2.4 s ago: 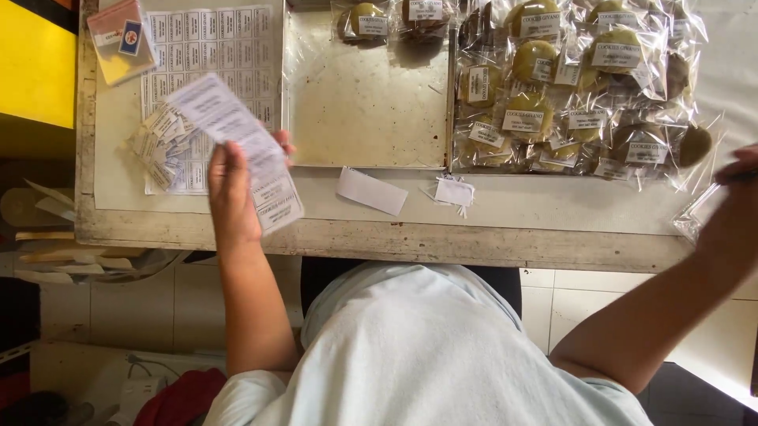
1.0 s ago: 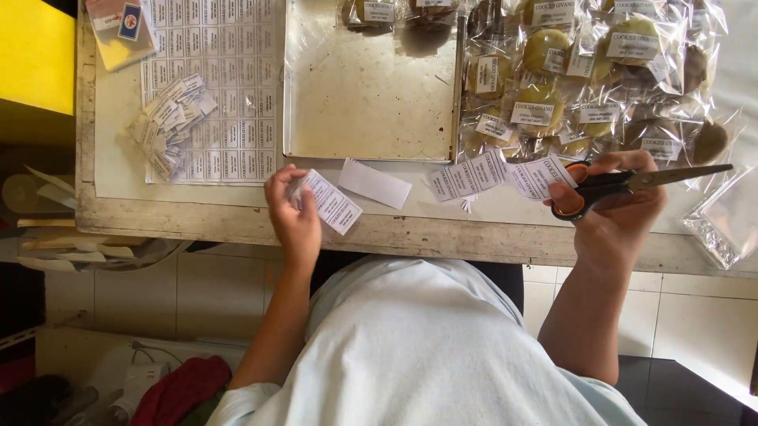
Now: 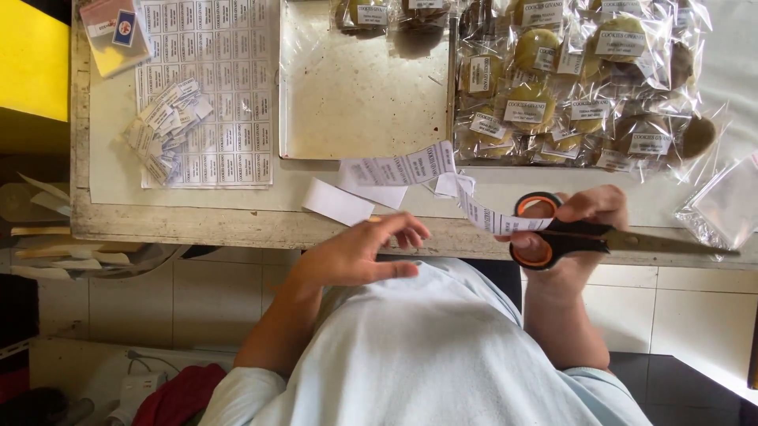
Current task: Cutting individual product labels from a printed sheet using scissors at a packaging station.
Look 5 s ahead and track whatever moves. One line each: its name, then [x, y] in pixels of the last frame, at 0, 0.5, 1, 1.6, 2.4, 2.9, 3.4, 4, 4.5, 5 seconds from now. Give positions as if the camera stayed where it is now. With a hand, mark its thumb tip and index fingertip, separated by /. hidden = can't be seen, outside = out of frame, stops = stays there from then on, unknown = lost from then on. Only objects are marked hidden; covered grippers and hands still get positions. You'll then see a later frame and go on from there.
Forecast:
black and orange scissors: [606, 239] [524, 184] [509, 177] [464, 191] [512, 182] [530, 178] [497, 199] [489, 206] [519, 157] [514, 175]
long printed label strip: [450, 180] [397, 198] [416, 174] [401, 156] [407, 160] [381, 161] [358, 173] [356, 180] [403, 183] [403, 160]
left hand: [416, 268]/[426, 234] [423, 210]/[408, 193] [422, 189]/[427, 182] [402, 169]/[424, 159] [405, 172]/[428, 159] [351, 145]/[388, 118] [291, 149]/[318, 141] [286, 151]/[320, 158] [426, 182]/[423, 162] [413, 175]/[415, 148]
right hand: [521, 233]/[570, 215] [460, 187]/[494, 179] [451, 191]/[480, 176] [439, 241]/[444, 205] [458, 214]/[472, 185] [462, 181]/[491, 179] [433, 190]/[461, 188] [435, 194]/[452, 185] [452, 179]/[468, 152] [453, 195]/[464, 175]

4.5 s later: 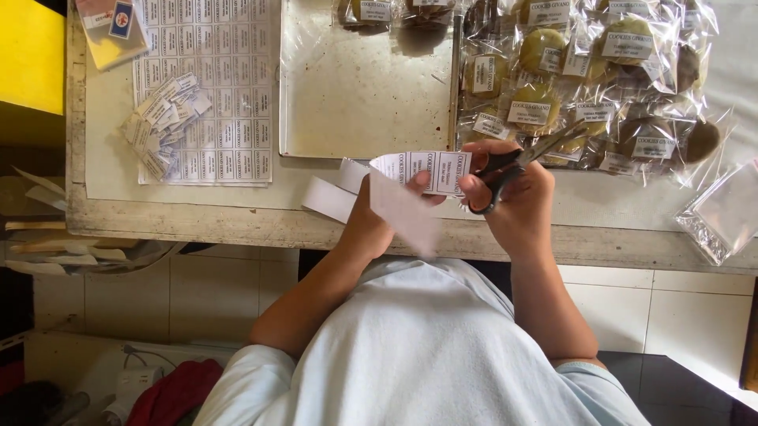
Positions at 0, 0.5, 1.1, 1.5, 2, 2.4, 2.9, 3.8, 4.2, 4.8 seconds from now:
black and orange scissors: [523, 160] [518, 178] [529, 175] [531, 180] [531, 176] [535, 176] [524, 181] [458, 207] [464, 203] [464, 203]
long printed label strip: [405, 183] [406, 160] [407, 172] [417, 175] [417, 171] [419, 161] [411, 159] [398, 156] [405, 162] [407, 163]
left hand: [428, 183]/[426, 162] [415, 176]/[417, 149] [379, 163]/[411, 141] [394, 171]/[398, 130] [405, 187]/[388, 165] [375, 162]/[353, 142] [400, 169]/[346, 143] [385, 167]/[366, 156] [390, 172]/[373, 165] [392, 174]/[373, 168]
right hand: [455, 181]/[471, 154] [456, 197]/[467, 177] [458, 177]/[478, 174] [457, 176]/[485, 177] [457, 176]/[484, 178] [466, 172]/[489, 174] [458, 176]/[481, 175] [437, 258]/[429, 202] [441, 250]/[435, 200] [443, 251]/[436, 199]

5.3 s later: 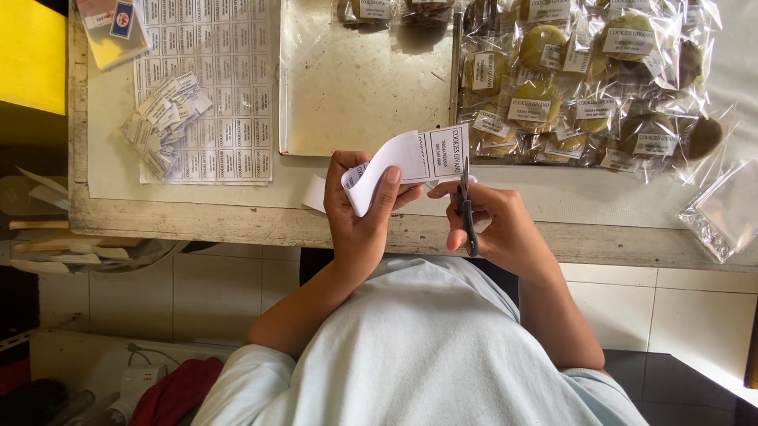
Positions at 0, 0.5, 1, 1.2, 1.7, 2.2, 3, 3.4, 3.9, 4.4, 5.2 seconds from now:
black and orange scissors: [465, 199] [466, 197] [465, 195] [465, 195] [470, 194] [472, 191] [475, 190] [474, 191] [461, 209] [458, 218] [514, 196]
long printed label strip: [404, 160] [404, 160] [404, 160] [404, 160] [411, 164] [414, 164] [420, 168] [419, 171] [414, 190] [416, 197] [421, 170]
left hand: [391, 172]/[372, 163] [391, 172]/[372, 167] [389, 174]/[372, 169] [390, 174]/[371, 169] [396, 175]/[379, 170] [399, 177]/[382, 173] [406, 181]/[389, 177] [406, 184]/[392, 180] [406, 198]/[397, 191] [406, 201]/[401, 192] [405, 180]/[396, 158]
right hand: [441, 245]/[437, 198] [440, 240]/[439, 200] [440, 236]/[443, 203] [440, 238]/[444, 207] [443, 236]/[448, 207] [446, 233]/[453, 210] [446, 232]/[459, 214] [444, 231]/[458, 216] [434, 235]/[441, 228] [435, 235]/[440, 234] [454, 190]/[476, 193]

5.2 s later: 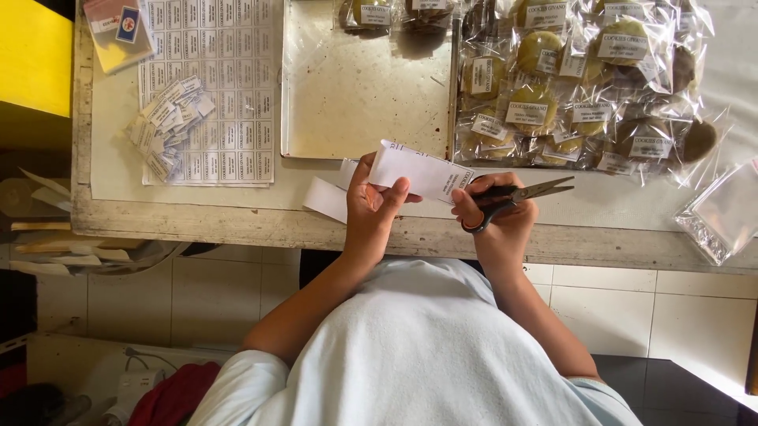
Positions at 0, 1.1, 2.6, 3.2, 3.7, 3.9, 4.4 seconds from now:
black and orange scissors: [512, 198] [527, 194] [545, 190] stops
left hand: [405, 182]/[396, 160] [413, 192]/[401, 153] [405, 194]/[420, 195] [414, 199]/[413, 192] [409, 197]/[385, 142] [408, 198]/[398, 147] [411, 203]/[411, 183]
right hand: [453, 192]/[475, 195] [470, 189]/[491, 186] [481, 186]/[502, 183] [477, 188]/[499, 185] [480, 186]/[502, 183] stops

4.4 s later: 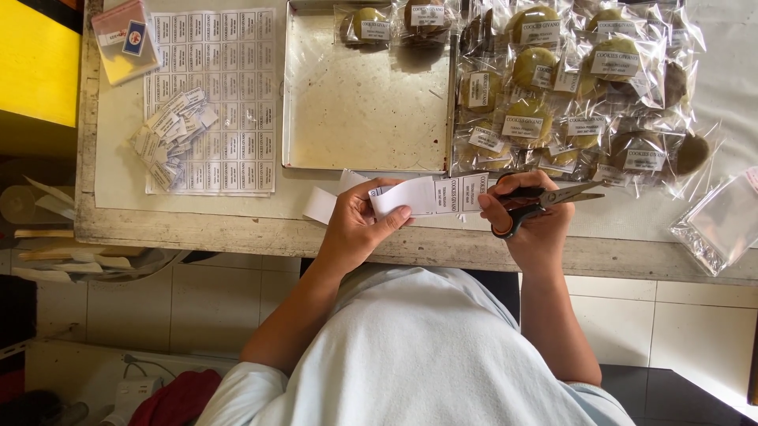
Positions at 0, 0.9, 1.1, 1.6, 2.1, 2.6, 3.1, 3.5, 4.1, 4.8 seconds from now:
black and orange scissors: [540, 200] [541, 200] [540, 199] [540, 200] [540, 202] [539, 202] [543, 202] [500, 217] [471, 224] [474, 221]
long printed label strip: [426, 195] [425, 193] [426, 193] [426, 194] [426, 196] [427, 197] [429, 198] [421, 182] [422, 180] [429, 180]
left hand: [409, 214]/[410, 194] [409, 210]/[410, 192] [409, 210]/[411, 191] [409, 210]/[411, 189] [406, 215]/[409, 192] [407, 216]/[411, 194] [407, 216]/[410, 195] [399, 203]/[400, 180] [399, 203]/[400, 177] [405, 204]/[404, 179]
right hand: [479, 196]/[500, 193] [480, 194]/[501, 191] [480, 195]/[500, 192] [480, 195]/[501, 192] [479, 197]/[500, 194] [479, 197]/[500, 195] [480, 196]/[502, 194] [472, 253]/[471, 205] [453, 266]/[446, 226] [460, 264]/[450, 226]

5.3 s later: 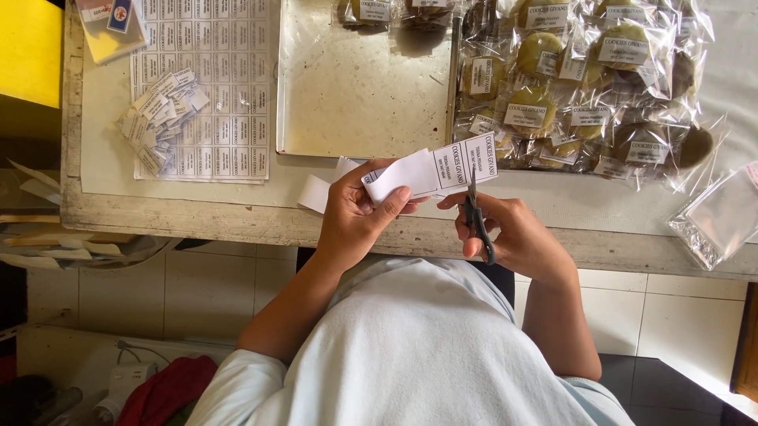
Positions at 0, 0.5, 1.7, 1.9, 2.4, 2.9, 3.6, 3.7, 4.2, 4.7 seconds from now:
black and orange scissors: [475, 211] [474, 205] [476, 197] [476, 195] [477, 197] [477, 200] [462, 208] [458, 208] [462, 201] [477, 197]
long printed label strip: [429, 169] [428, 169] [429, 167] [431, 172] [428, 177] [427, 182] [419, 192] [417, 192] [399, 184] [394, 167]
single small product label: hidden hidden hidden hidden hidden hidden [467, 178] [464, 177] [437, 186] [437, 186]
left hand: [404, 194]/[405, 168] [402, 195]/[403, 170] [405, 192]/[406, 166] [411, 194]/[412, 167] [413, 196]/[415, 172] [414, 203]/[417, 179] [411, 207]/[411, 189] [408, 206]/[408, 189] [392, 197]/[388, 182] [388, 184]/[385, 163]
right hand: [457, 254]/[449, 216] [454, 249]/[449, 215] [451, 238]/[459, 219] [450, 237]/[460, 219] [451, 236]/[461, 217] [453, 237]/[465, 224] [441, 236]/[449, 235] [439, 234]/[447, 235] [441, 223]/[448, 223] [456, 231]/[458, 212]

